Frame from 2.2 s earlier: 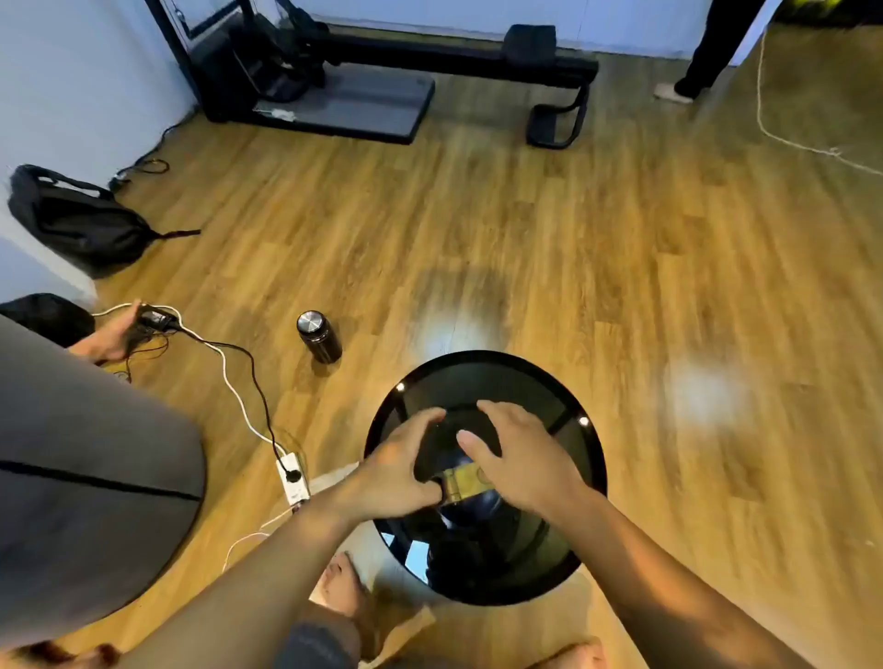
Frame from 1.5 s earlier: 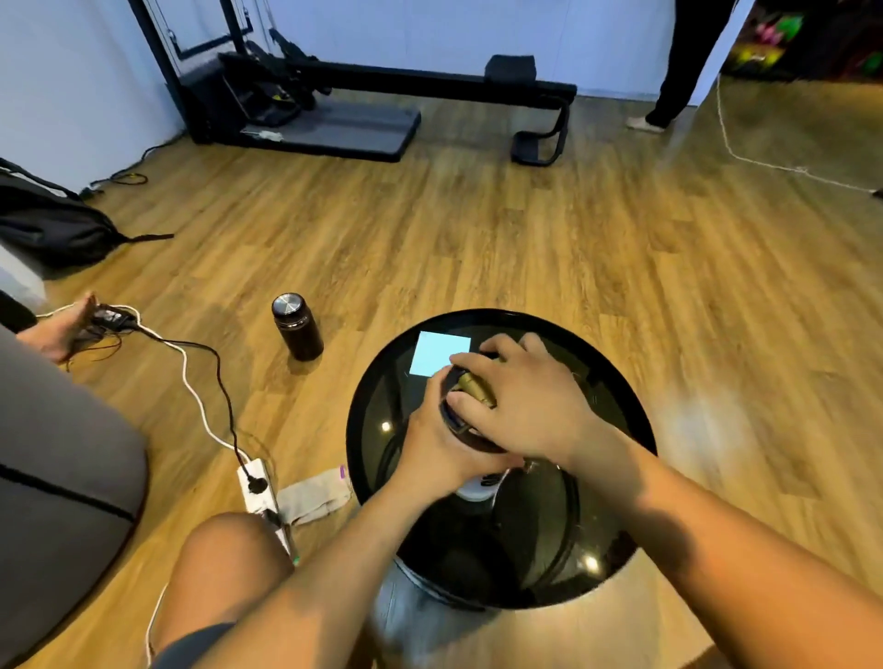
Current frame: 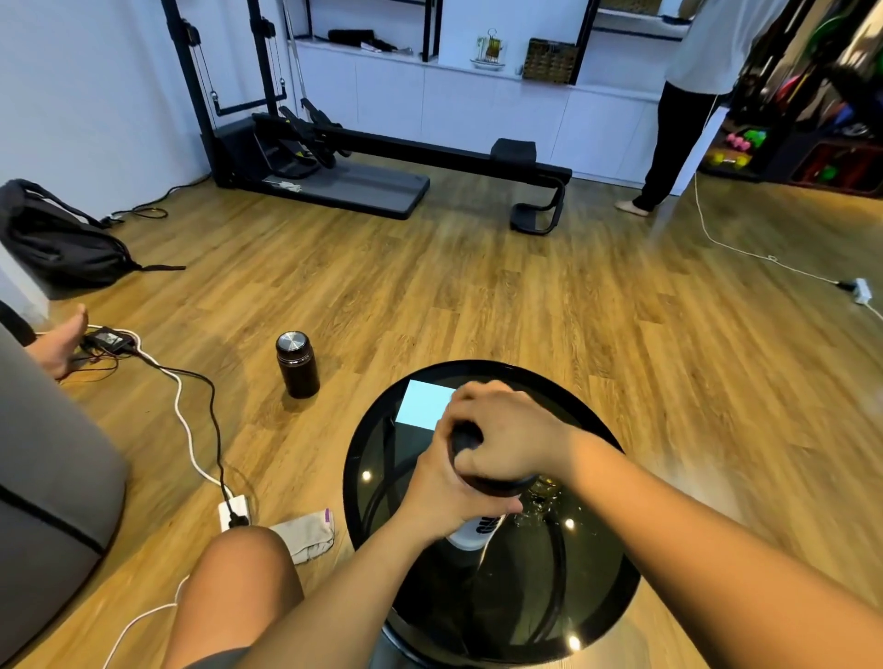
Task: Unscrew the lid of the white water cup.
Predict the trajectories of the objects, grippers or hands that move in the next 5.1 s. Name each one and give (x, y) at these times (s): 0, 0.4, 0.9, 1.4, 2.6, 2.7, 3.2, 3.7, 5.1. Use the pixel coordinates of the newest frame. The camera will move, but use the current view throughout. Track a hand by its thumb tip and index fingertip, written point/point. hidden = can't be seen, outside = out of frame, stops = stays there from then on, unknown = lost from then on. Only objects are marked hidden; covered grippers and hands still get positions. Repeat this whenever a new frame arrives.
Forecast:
right hand: (450, 455)/(442, 438) (456, 425)/(460, 414) (474, 406)/(477, 412) (468, 392)/(493, 405) (427, 411)/(434, 414) (451, 401)/(473, 397) (457, 408)/(477, 396) (455, 401)/(478, 400) (449, 402)/(459, 381)

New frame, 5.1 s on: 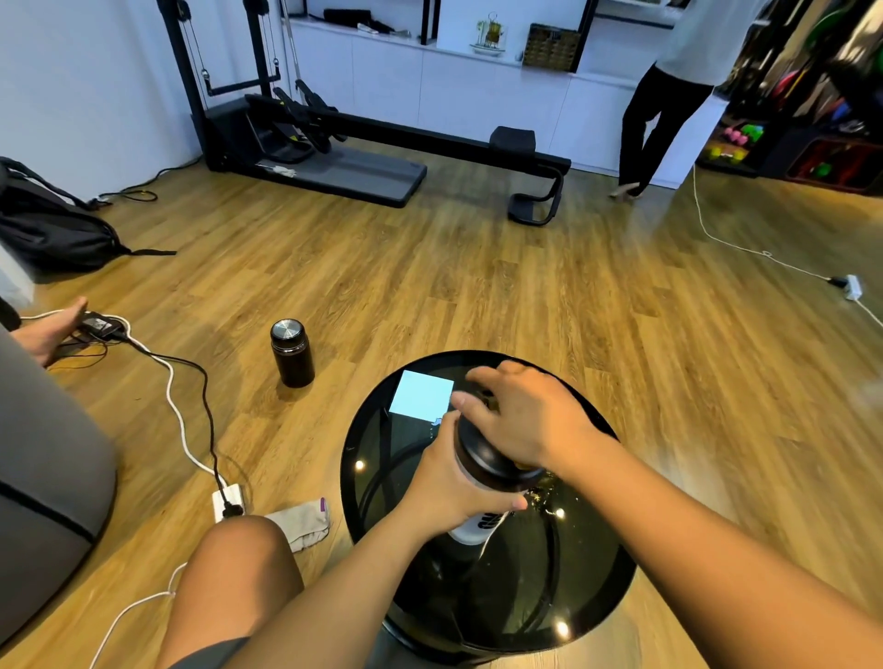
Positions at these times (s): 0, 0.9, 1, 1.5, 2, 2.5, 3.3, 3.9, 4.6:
left hand: (520, 504)/(483, 414) (522, 508)/(491, 423) (523, 509)/(481, 418) (521, 507)/(487, 440) (522, 506)/(488, 422) stops
right hand: (452, 392)/(461, 370) (435, 397)/(426, 371) (488, 381)/(503, 376) (420, 429)/(415, 429) (434, 402)/(439, 417) (445, 378)/(459, 376) (431, 389)/(426, 391) (463, 380)/(479, 369) (426, 414)/(422, 410)

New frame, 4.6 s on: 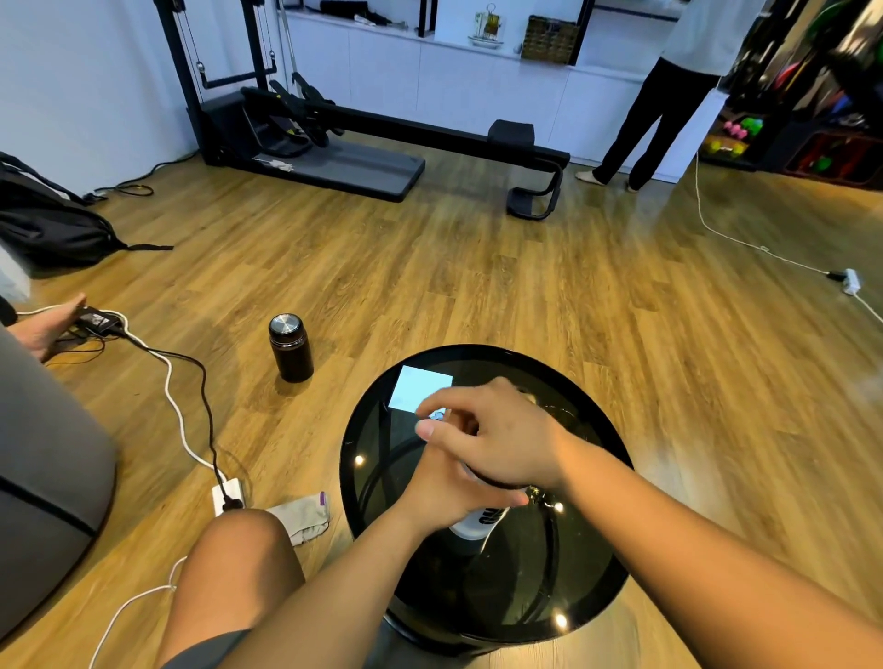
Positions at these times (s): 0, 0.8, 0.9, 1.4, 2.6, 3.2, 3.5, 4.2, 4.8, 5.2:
right hand: (425, 406)/(421, 402) (431, 417)/(432, 395) (436, 401)/(427, 387) (447, 378)/(450, 367) (450, 411)/(455, 387) (458, 394)/(468, 380) (467, 371)/(477, 362) (429, 395)/(425, 381) (477, 381)/(490, 375) (449, 401)/(439, 381)

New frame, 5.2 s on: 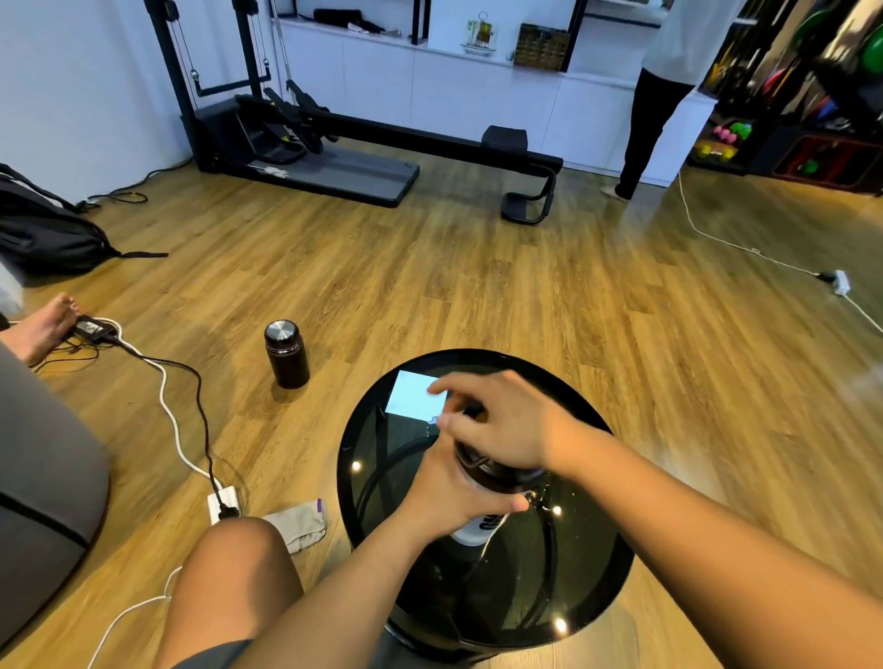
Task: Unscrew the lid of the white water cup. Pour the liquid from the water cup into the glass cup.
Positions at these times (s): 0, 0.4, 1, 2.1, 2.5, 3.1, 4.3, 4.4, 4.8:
translucent white shaker cup: (481, 495) (481, 496) (483, 495) (483, 498) (488, 487) (499, 481) (483, 417) stops
black lid with gold flip cap: (501, 446) (501, 444) (505, 442) (503, 446) (511, 420) (623, 520) (584, 531) stops
left hand: (521, 506)/(485, 423) (522, 507)/(486, 421) (522, 505)/(489, 421) (518, 508)/(482, 430) (522, 505)/(485, 431) (524, 502)/(482, 415) (511, 465)/(529, 394) stops
right hand: (446, 406)/(436, 386) (475, 405)/(452, 385) (474, 392)/(491, 390) (457, 432)/(438, 395) (487, 451)/(493, 354) (654, 499)/(612, 486) (604, 499)/(568, 503) stops

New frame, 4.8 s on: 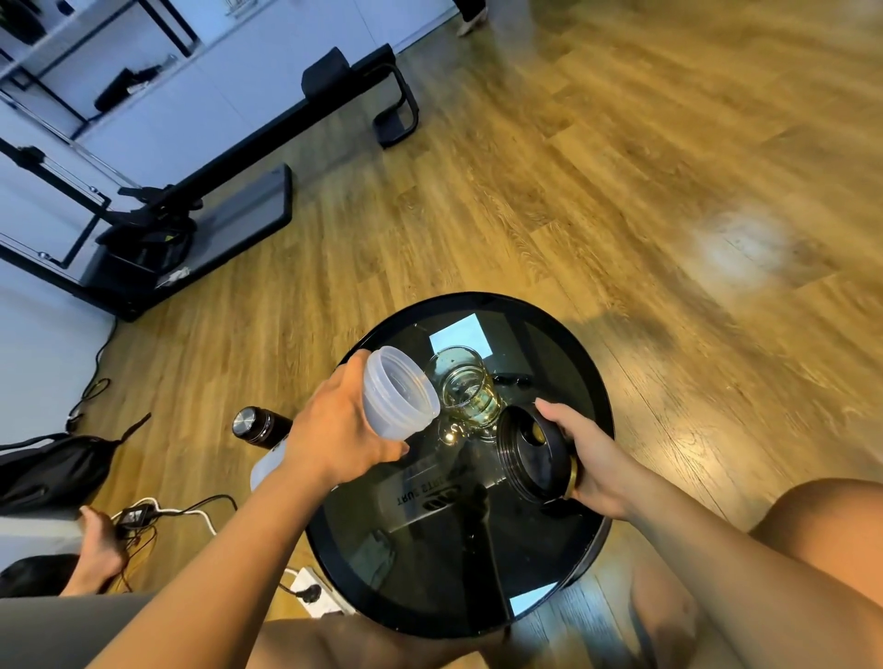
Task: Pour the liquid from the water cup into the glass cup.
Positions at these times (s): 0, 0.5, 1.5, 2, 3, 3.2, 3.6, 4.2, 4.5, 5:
translucent white shaker cup: (342, 430) (338, 424) (333, 421) (331, 418) (329, 418) (329, 417) (328, 414) (327, 411) (324, 406) (315, 390)
left hand: (408, 453)/(383, 365) (402, 448)/(381, 355) (400, 442)/(374, 345) (400, 442)/(375, 343) (398, 441)/(371, 341) (398, 440)/(372, 343) (396, 436)/(371, 338) (396, 435)/(371, 335) (393, 430)/(371, 330) (384, 421)/(368, 318)

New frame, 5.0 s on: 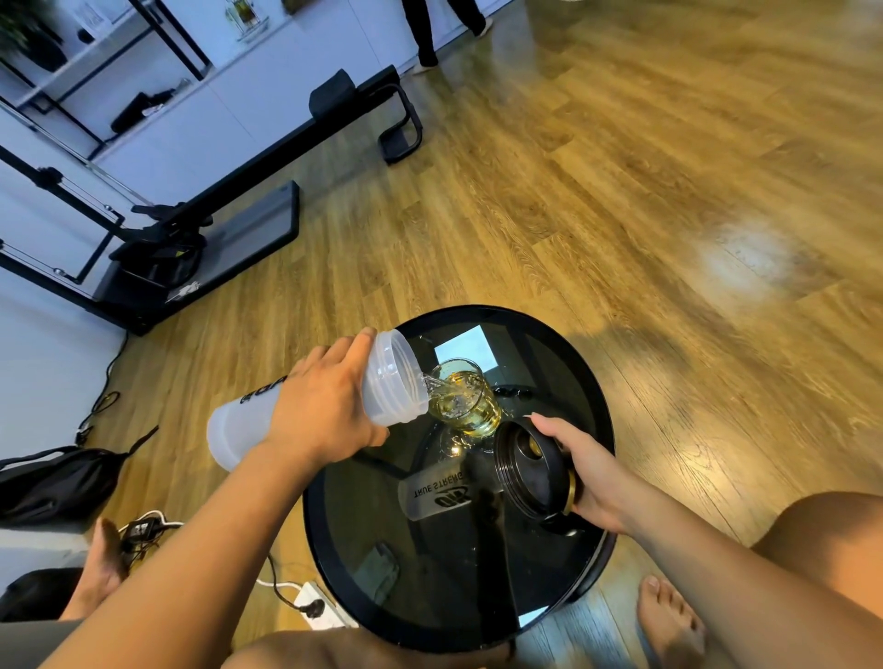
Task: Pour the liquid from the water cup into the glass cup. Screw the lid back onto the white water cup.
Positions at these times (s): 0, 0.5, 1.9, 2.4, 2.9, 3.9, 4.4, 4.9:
translucent white shaker cup: (317, 403) (313, 359) (327, 361) (354, 397) (358, 521) (361, 546) (369, 548) (355, 553)
black lid with gold flip cap: (533, 468) (533, 468) (534, 469) (547, 467) (513, 470) (296, 505) (302, 513) (297, 522)
left hand: (385, 434)/(370, 332) (373, 412)/(395, 327) (382, 411)/(402, 327) (416, 415)/(363, 334) (399, 532)/(324, 468) (406, 528)/(312, 470) (399, 530)/(330, 460) (391, 546)/(333, 466)
right hand: (527, 425)/(510, 447) (526, 424)/(507, 448) (526, 423)/(508, 446) (546, 417)/(526, 438) (476, 445)/(492, 400) (275, 565)/(265, 450) (296, 570)/(257, 479) (309, 583)/(247, 491)

